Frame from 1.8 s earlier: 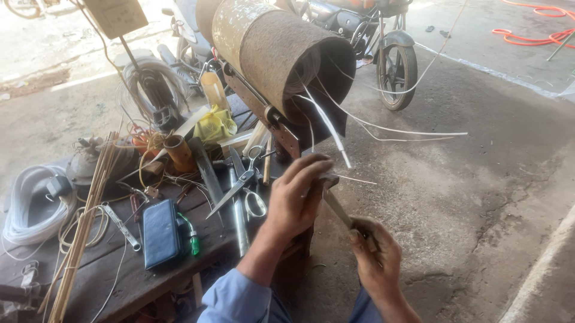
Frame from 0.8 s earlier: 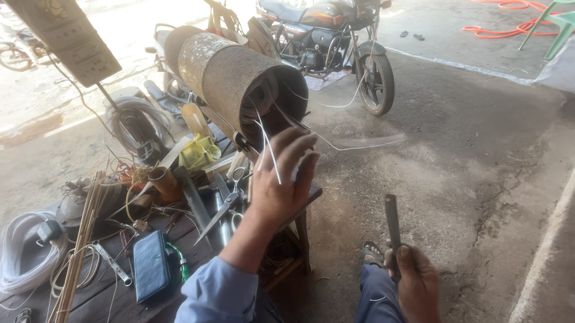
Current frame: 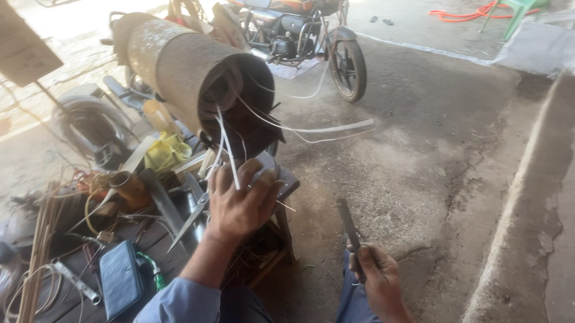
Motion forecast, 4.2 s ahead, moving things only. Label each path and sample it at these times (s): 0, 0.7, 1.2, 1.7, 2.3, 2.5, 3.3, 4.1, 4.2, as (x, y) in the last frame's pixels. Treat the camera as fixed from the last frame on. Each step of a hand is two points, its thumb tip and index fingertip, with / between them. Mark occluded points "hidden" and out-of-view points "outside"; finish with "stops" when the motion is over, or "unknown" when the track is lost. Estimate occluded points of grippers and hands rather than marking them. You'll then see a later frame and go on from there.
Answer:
long knife with dark handle: (356, 247) (359, 254) (366, 248) (370, 225) (337, 258) (349, 200) (292, 189) (321, 235) (318, 207)
thin copper-tipped wire lead: (277, 201) hidden hidden (292, 160) (281, 172) (276, 177) (271, 179) (271, 180) (275, 184)
left hand: (279, 182)/(272, 170) (290, 181)/(285, 167) (290, 186)/(271, 161) (285, 154)/(291, 149) (264, 168)/(268, 162) (265, 174)/(265, 169) (261, 176)/(263, 172) stops
right hand: (363, 250)/(351, 250) (366, 256)/(354, 257) (373, 252)/(362, 253) (374, 235)/(361, 225) (343, 275)/(333, 276) (335, 226)/(333, 223) (280, 189)/(300, 170) (311, 219)/(330, 201) (308, 209)/(328, 189)

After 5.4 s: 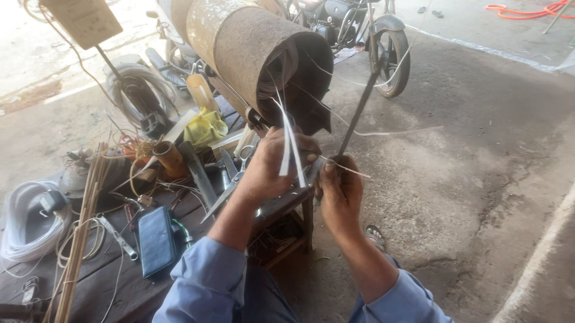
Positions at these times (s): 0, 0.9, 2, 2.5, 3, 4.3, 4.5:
long knife with dark handle: (345, 144) (430, 167) (409, 141) (366, 172) (335, 143) (368, 216) (365, 155)
thin copper-tipped wire lead: (322, 157) (322, 143) (317, 148) (320, 155) (311, 159) (309, 171) (309, 169)
left hand: (313, 158)/(315, 150) (312, 145)/(314, 141) (308, 150)/(309, 149) (312, 157)/(312, 150) (303, 156)/(308, 155) (301, 164)/(303, 161) (301, 165)/(301, 161)
right hand: (329, 169)/(322, 169) (427, 194)/(407, 185) (390, 164)/(389, 152) (381, 170)/(372, 168) (316, 175)/(332, 140) (350, 216)/(374, 195) (324, 170)/(341, 166)

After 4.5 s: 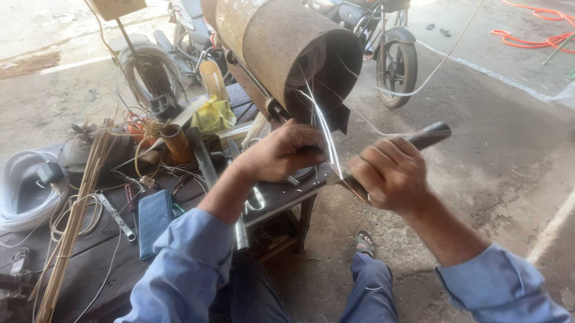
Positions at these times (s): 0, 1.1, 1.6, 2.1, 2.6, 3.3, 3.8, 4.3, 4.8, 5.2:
long knife with dark handle: (386, 156) (432, 181) (366, 168) (418, 179) (352, 147) (339, 147) (382, 179) (330, 145) (404, 176) (343, 145)
thin copper-tipped wire lead: (331, 164) (339, 157) (336, 149) (336, 153) (337, 161) (336, 162) (326, 140) (330, 142) (337, 155) (336, 161)
left hand: (325, 159)/(325, 156) (323, 157)/(330, 149) (327, 150)/(331, 148) (320, 156)/(329, 147) (321, 157)/(330, 145) (323, 156)/(323, 155) (317, 143)/(323, 143) (317, 148)/(325, 145) (322, 152)/(321, 152) (316, 157)/(327, 145)
right hand: (345, 167)/(360, 165) (415, 201)/(397, 196) (368, 185)/(361, 167) (416, 188)/(405, 182) (336, 163)/(341, 140) (332, 167)/(338, 143) (390, 190)/(382, 172) (334, 153)/(330, 142) (407, 189)/(401, 184) (334, 164)/(334, 144)

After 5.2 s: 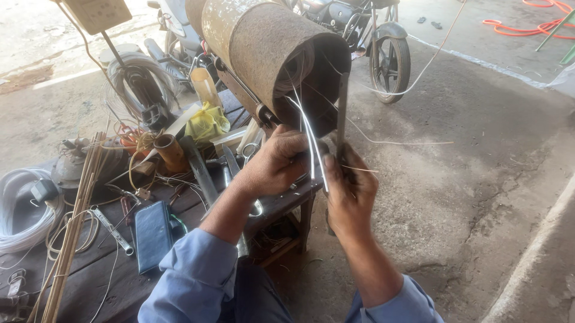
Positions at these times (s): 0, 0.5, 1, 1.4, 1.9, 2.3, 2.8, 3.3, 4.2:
long knife with dark handle: (341, 148) (383, 177) (382, 218) (365, 201) (330, 161) (389, 178) (423, 176) (366, 191) (369, 210)
thin copper-tipped wire lead: (334, 164) (325, 175) (320, 170) (320, 153) (322, 155) (321, 152) (321, 155) (327, 157) (332, 166)
left hand: (314, 162)/(325, 148) (316, 166)/(322, 164) (315, 165)/(320, 165) (313, 153)/(317, 154) (314, 153)/(318, 157) (313, 149)/(315, 153) (316, 155)/(317, 156) (320, 157)/(322, 154) (318, 163)/(320, 155)
right hand: (332, 168)/(331, 147) (365, 185)/(380, 174) (354, 224)/(380, 215) (357, 212)/(357, 185) (322, 177)/(332, 160) (377, 181)/(382, 156) (424, 169)/(416, 163) (361, 198)/(358, 177) (377, 186)/(362, 173)

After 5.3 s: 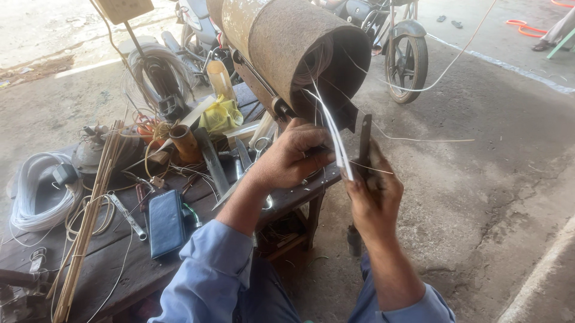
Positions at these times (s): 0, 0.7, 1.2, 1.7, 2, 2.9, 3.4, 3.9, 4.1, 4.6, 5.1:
long knife with dark handle: (362, 175) (364, 167) (431, 250) (413, 257) (405, 257) (376, 262) (379, 271) (379, 271) (381, 271) (384, 263) outside
thin copper-tipped wire lead: (349, 161) (343, 168) (322, 157) (287, 128) (279, 132) (321, 112) (308, 125) (298, 132) (302, 132) (299, 134) (284, 101)
left hand: (332, 159)/(337, 144) (333, 165)/(339, 160) (315, 154)/(312, 147) (259, 143)/(265, 138) (243, 153)/(249, 148) (267, 177)/(246, 149) (309, 145)/(307, 134) (278, 137)/(289, 134) (281, 138)/(291, 135) (280, 138)/(290, 132) (253, 109)/(260, 109)
right hand: (353, 169)/(361, 139) (346, 176)/(364, 147) (413, 245)/(426, 225) (409, 250)/(420, 237) (399, 254)/(408, 241) (362, 262)/(369, 246) (366, 271)/(370, 254) (368, 271)/(372, 256) (368, 270)/(373, 255) (377, 251)/(376, 242) (313, 36)/outside

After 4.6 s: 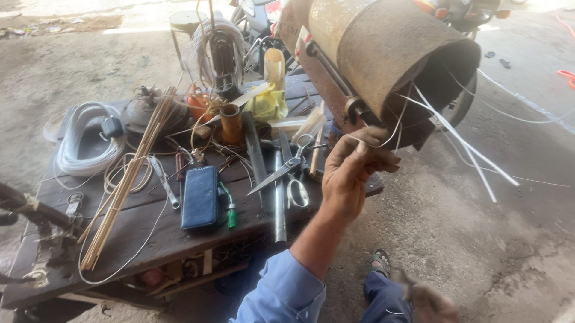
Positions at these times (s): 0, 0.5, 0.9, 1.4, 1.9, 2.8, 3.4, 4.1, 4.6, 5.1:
long knife with dark handle: (415, 294) outside (459, 61) (468, 60) outside (462, 55) outside outside outside (523, 207)
thin copper-tipped wire lead: (382, 144) (383, 108) (380, 110) (375, 113) (371, 116) (372, 115) (373, 115) (375, 114) (375, 121) (390, 171)
left hand: (358, 144)/(371, 141) (347, 108)/(353, 111) (348, 111)/(361, 101) (344, 118)/(355, 115) (350, 115)/(355, 115) (344, 118)/(355, 118) (352, 119)/(356, 120) (356, 124)/(362, 124) (353, 120)/(361, 117) (387, 168)/(394, 165)
right hand: (411, 281)/(410, 271) (488, 48)/outside (356, 105)/(362, 93) (355, 99)/(357, 78) outside (368, 101)/(361, 84) outside outside outside (487, 173)/(478, 168)

